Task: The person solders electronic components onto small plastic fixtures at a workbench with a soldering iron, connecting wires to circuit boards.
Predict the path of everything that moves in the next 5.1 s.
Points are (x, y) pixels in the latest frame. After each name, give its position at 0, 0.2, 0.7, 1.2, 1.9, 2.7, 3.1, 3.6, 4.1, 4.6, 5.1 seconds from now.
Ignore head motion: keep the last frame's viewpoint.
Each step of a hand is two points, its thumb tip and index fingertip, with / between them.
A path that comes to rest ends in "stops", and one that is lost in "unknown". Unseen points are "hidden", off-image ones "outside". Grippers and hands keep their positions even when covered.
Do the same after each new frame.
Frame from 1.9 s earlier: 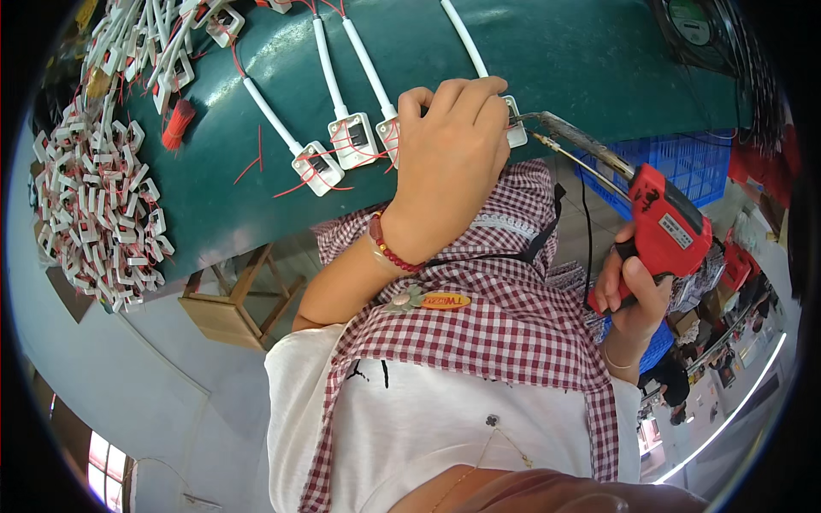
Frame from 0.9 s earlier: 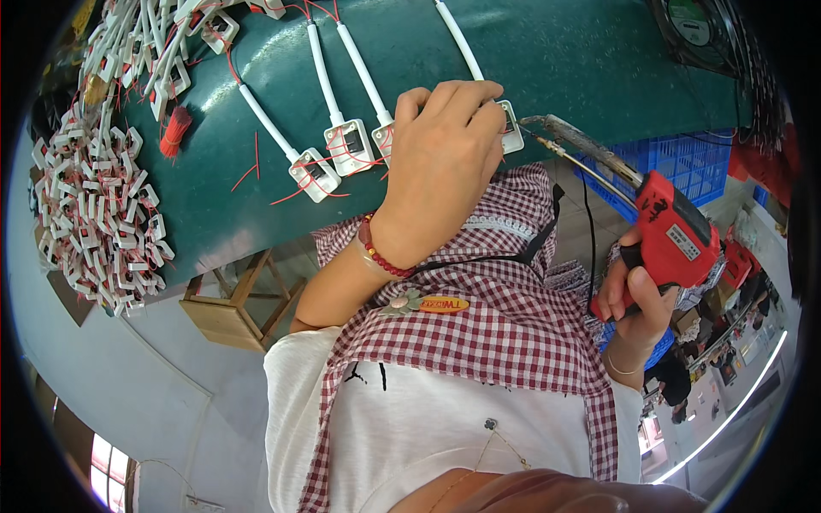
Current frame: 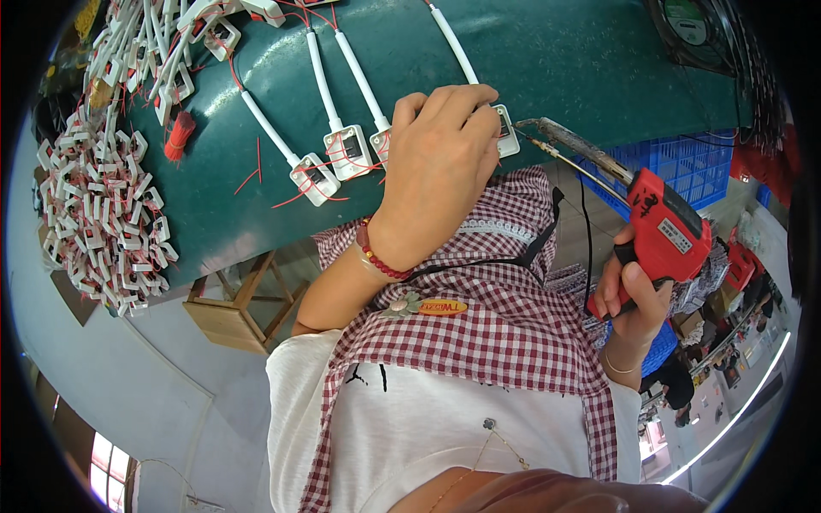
red soldering gun: (661, 224) (663, 220) (670, 204) (686, 202) (707, 178) (721, 153) (723, 147) (716, 159) stops
white switch housing with stem: (313, 177) (313, 177) (365, 172) (417, 168) (449, 170) hidden hidden hidden hidden hidden hidden
white switch housing with stem: (346, 150) (346, 150) (346, 150) (441, 122) (427, 133) hidden hidden hidden hidden hidden hidden
white switch housing with stem: (381, 144) (381, 144) (381, 144) (487, 109) (450, 106) hidden hidden hidden hidden hidden hidden
white switch housing with stem: hidden (505, 129) (460, 136) (526, 83) (473, 31) hidden hidden hidden hidden hidden hidden
white switch housing with stem: hidden hidden hidden hidden hidden hidden hidden hidden (273, 30) outside outside
right hand: (635, 262)/(622, 231) (639, 257)/(625, 227) (647, 238)/(630, 205) (661, 228)/(650, 193) (684, 196)/(675, 166) (692, 162)/(678, 127) (692, 171)/(676, 125) (691, 176)/(679, 141) stops

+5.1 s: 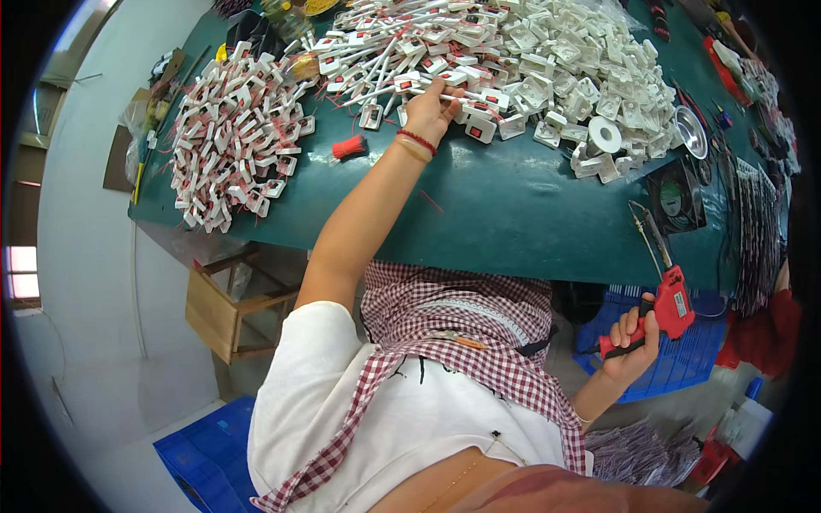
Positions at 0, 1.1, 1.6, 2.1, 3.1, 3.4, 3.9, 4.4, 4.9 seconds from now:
red soldering gun: (672, 303) (673, 298) (671, 293) (672, 295) (673, 295) (659, 294) (607, 259) (633, 268) (631, 272)
white switch housing with stem: hidden hidden hidden hidden (450, 208) (450, 208) (453, 209) (419, 244) (417, 237)
white switch housing with stem: (493, 101) (505, 237) stops
white switch housing with stem: hidden hidden hidden hidden (525, 248) (531, 244) (544, 238) (549, 232) (549, 232)
left hand: (435, 76)/(444, 82) (375, 88)/(370, 86) (392, 79)/(368, 68) (371, 55)/(366, 64) (517, 165)/(528, 159) (450, 158)/(460, 145) (478, 168)/(476, 161) (435, 194)/(422, 170) (441, 150)/(431, 157)
right hand: (654, 312)/(649, 292) (656, 308)/(651, 287) (653, 302)/(648, 282) (654, 305)/(649, 284) (653, 307)/(647, 285) (638, 307)/(631, 284) (580, 273)/(581, 247) (611, 280)/(610, 254) (607, 287)/(606, 258)

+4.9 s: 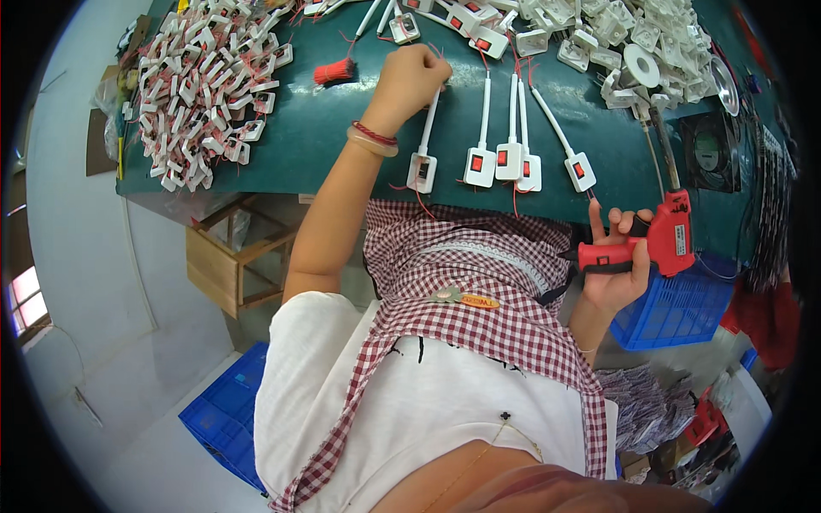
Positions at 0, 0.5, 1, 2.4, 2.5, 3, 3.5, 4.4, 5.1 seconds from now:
red soldering gun: (671, 232) (669, 232) (667, 232) (666, 237) (667, 235) (667, 240) (614, 200) (658, 208) (666, 227)
white switch housing with stem: (422, 171) (437, 164) (439, 170) (433, 117) (433, 117) (434, 112) (431, 157) stops
white switch housing with stem: (530, 172) (530, 172) (530, 172) (530, 172) (530, 172) (530, 172) (530, 172) (549, 157) (544, 165)
left hand: (446, 68)/(434, 77) (443, 51)/(445, 59) (432, 43)/(429, 54) (474, 155)/(504, 115) (475, 177)/(512, 139) (461, 147)/(476, 123) (471, 157)/(484, 125) (520, 148)/(547, 131) (549, 127)/(561, 126)
right hand: (644, 245)/(645, 211) (643, 245)/(644, 213) (640, 243)/(641, 212) (641, 244)/(643, 217) (641, 244)/(643, 217) (641, 249)/(643, 221) (581, 219)/(581, 188) (625, 217)/(628, 186) (636, 232)/(640, 205)

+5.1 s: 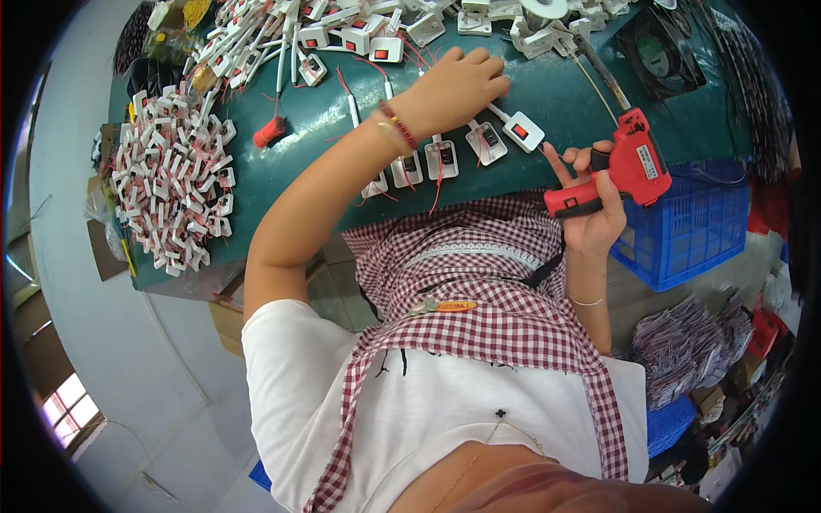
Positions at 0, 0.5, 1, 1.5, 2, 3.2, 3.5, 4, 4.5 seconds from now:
red soldering gun: (636, 158) (634, 154) (634, 155) (632, 156) (559, 147) (534, 141) (586, 146) (576, 175) (546, 174)
white switch housing with stem: (373, 183) (373, 183) (373, 183) (373, 183) (373, 183) (391, 170) (395, 166) (391, 178) (392, 180)
white switch housing with stem: (441, 159) (441, 159) (441, 159) (441, 159) (449, 167) (451, 161) (463, 152) stops
left hand: (484, 103)/(495, 97) (473, 74)/(493, 66) (450, 29)/(450, 25) (428, 66)/(405, 73) (430, 61)/(427, 69) (403, 202)/(409, 180) (416, 194)/(413, 185) (398, 189)/(393, 182) (382, 184)/(376, 182)
right hand: (604, 176)/(600, 145) (600, 175)/(596, 142) (598, 173)/(596, 140) (597, 179)/(591, 143) (522, 178)/(514, 146) (497, 181)/(486, 146) (554, 190)/(540, 147) (548, 222)/(544, 186) (523, 227)/(528, 198)

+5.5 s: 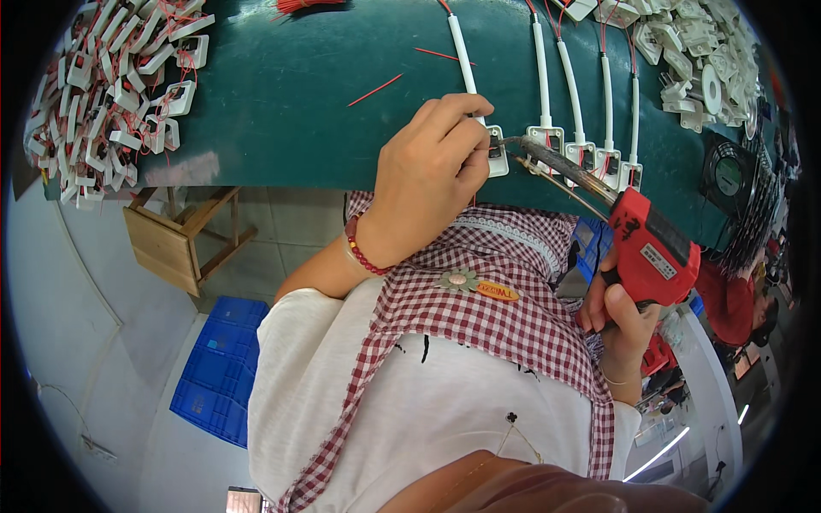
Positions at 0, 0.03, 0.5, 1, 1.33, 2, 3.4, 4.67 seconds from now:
red soldering gun: (648, 246) (648, 246) (654, 248) (655, 247) (661, 245) (701, 265) (681, 266) (673, 247)
white switch housing with stem: (493, 149) (493, 149) (494, 150) (495, 151) (495, 152) (468, 106) stops
white switch housing with stem: (545, 142) (545, 142) (545, 142) (545, 142) (545, 142) (547, 127) (525, 153) (541, 143)
right hand: (616, 284)/(607, 257) (616, 284)/(607, 257) (622, 288)/(610, 255) (627, 286)/(613, 251) (634, 284)/(619, 248) (676, 286)/(667, 253) (655, 300)/(645, 261) (645, 283)/(635, 252)

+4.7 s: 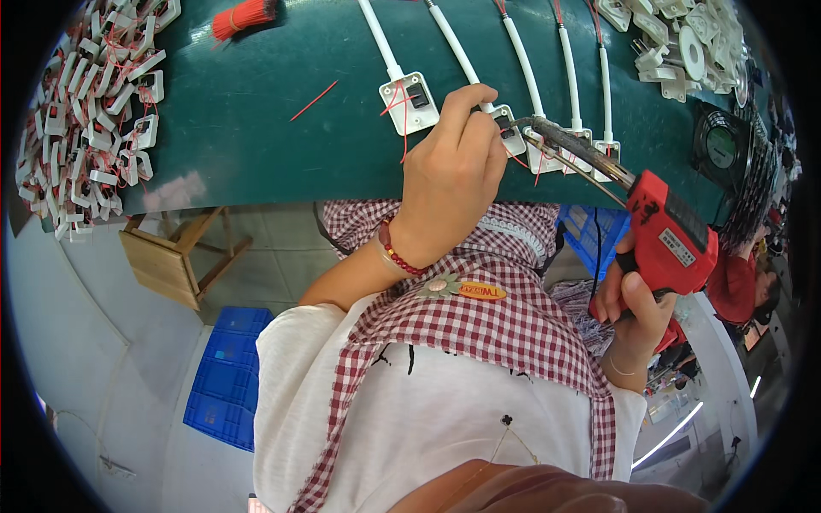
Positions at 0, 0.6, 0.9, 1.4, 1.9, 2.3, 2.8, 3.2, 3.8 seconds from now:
red soldering gun: (665, 231) (661, 235) (676, 238) (668, 237) (694, 249) (698, 263) (681, 261) (659, 258) (653, 254)
white switch housing with stem: (507, 130) (507, 128) (507, 129) (507, 129) (478, 129) (470, 102) stops
right hand: (635, 273)/(623, 238) (630, 275)/(622, 249) (638, 285)/(632, 240) (637, 277)/(626, 240) (662, 282)/(651, 244) (671, 289)/(662, 248) (653, 292)/(643, 253) (631, 291)/(622, 256) (628, 285)/(618, 261)

